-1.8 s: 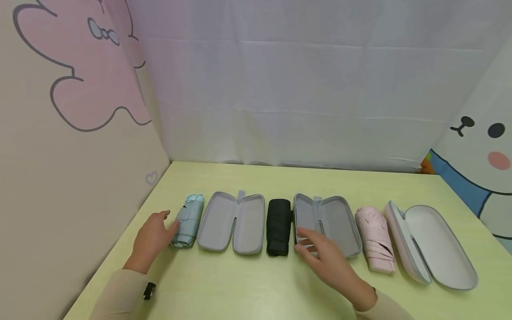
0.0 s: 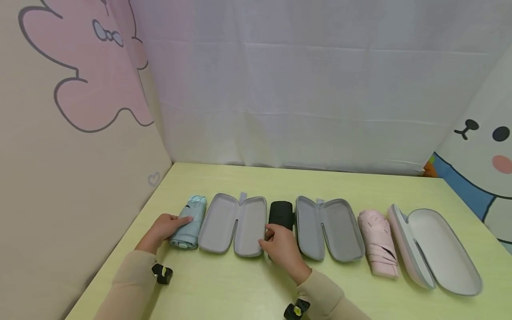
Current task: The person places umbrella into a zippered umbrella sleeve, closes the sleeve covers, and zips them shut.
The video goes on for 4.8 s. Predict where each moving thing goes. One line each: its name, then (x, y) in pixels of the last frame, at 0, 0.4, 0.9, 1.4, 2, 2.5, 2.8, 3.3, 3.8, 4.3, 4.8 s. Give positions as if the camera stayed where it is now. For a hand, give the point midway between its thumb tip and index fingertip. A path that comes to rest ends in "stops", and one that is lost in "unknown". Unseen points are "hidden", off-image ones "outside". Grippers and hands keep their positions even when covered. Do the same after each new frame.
light blue folded umbrella: (190, 222) (186, 215) (200, 211) (214, 219) (219, 223) (218, 224) (217, 225) (217, 225) (213, 226) hidden hidden
mint green zippered umbrella case: (234, 225) (234, 225) (234, 225) (234, 225) (234, 225) (234, 226) (232, 226) (230, 224) (223, 222) (218, 223) (218, 225)
left hand: (186, 224) (182, 214) (195, 209) (208, 215) (215, 223) (211, 220) (209, 219) (210, 219) (206, 211) (207, 213) (212, 219)
right hand: (261, 234) (262, 233) (262, 232) (263, 232) (263, 233) (263, 232) (259, 233) (247, 227) (230, 236) (221, 244) (222, 247)

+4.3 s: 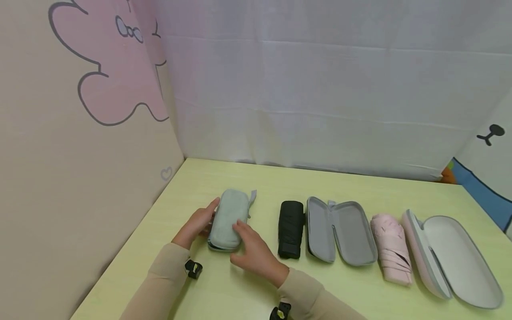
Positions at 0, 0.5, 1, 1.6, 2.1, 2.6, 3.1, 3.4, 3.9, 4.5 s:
mint green zippered umbrella case: (229, 220) (229, 221) (231, 221) (254, 220) (254, 221) (253, 220) (253, 219) (252, 218) (248, 213) (241, 208)
left hand: (218, 209) (222, 216) (230, 215) (250, 209) (252, 210) (251, 208) (250, 208) (249, 207) (245, 204) (237, 199)
right hand: (231, 240) (232, 243) (235, 241) (268, 208) (273, 210) (273, 213) (272, 217) (271, 218) (269, 224) (265, 228)

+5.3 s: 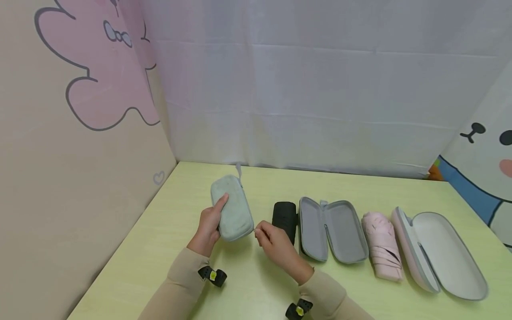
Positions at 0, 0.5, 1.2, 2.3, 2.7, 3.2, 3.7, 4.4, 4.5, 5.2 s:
mint green zippered umbrella case: (232, 208) (238, 206) (238, 204) (236, 201) (236, 201) (237, 202) (244, 200) (254, 205) stops
left hand: (227, 200) (232, 203) (231, 200) (232, 199) (232, 198) (231, 198) (223, 199) (236, 205) stops
right hand: (254, 235) (267, 222) (269, 221) (264, 226) (263, 226) (263, 225) (278, 213) (290, 205) (290, 206) (286, 209)

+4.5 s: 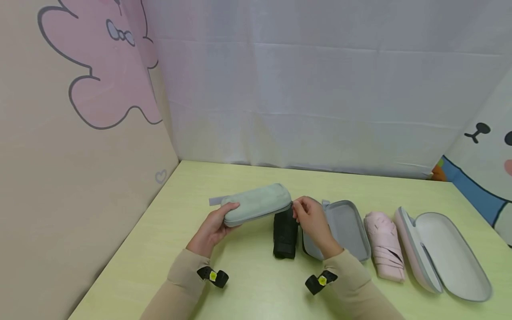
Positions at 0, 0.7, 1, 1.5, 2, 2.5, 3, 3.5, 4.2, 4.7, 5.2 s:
mint green zippered umbrella case: (256, 204) (255, 203) (256, 202) (257, 202) (258, 201) (259, 201) (259, 201) (259, 200) (262, 201) (262, 213) (258, 218)
left hand: (237, 204) (237, 203) (238, 204) (239, 204) (240, 204) (242, 204) (244, 204) (243, 204) (252, 207) (259, 225) (252, 218)
right hand: (292, 205) (288, 209) (286, 209) (283, 211) (281, 211) (277, 213) (273, 216) (269, 219) (277, 213) stops

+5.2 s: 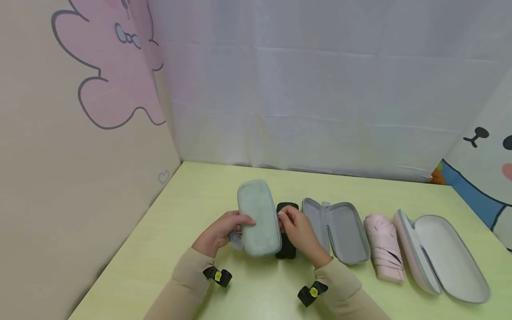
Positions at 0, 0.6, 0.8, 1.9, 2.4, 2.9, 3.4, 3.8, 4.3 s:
mint green zippered umbrella case: (259, 218) (258, 215) (257, 213) (250, 207) (247, 204) (244, 203) stops
left hand: (254, 218) (252, 214) (251, 213) (244, 206) (241, 205) (238, 204) stops
right hand: (277, 216) (279, 217) (278, 218) (278, 220) (277, 221) (275, 222) (272, 221) (271, 222) (267, 224)

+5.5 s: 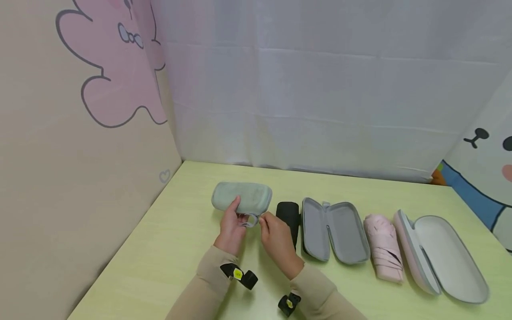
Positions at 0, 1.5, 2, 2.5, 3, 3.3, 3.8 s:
mint green zippered umbrella case: (242, 198) (230, 220) stops
left hand: (238, 197) (225, 214) (244, 211) (278, 215) (285, 224) (286, 226) (281, 218)
right hand: (258, 222) (298, 231) (333, 225) (367, 230) (363, 239) stops

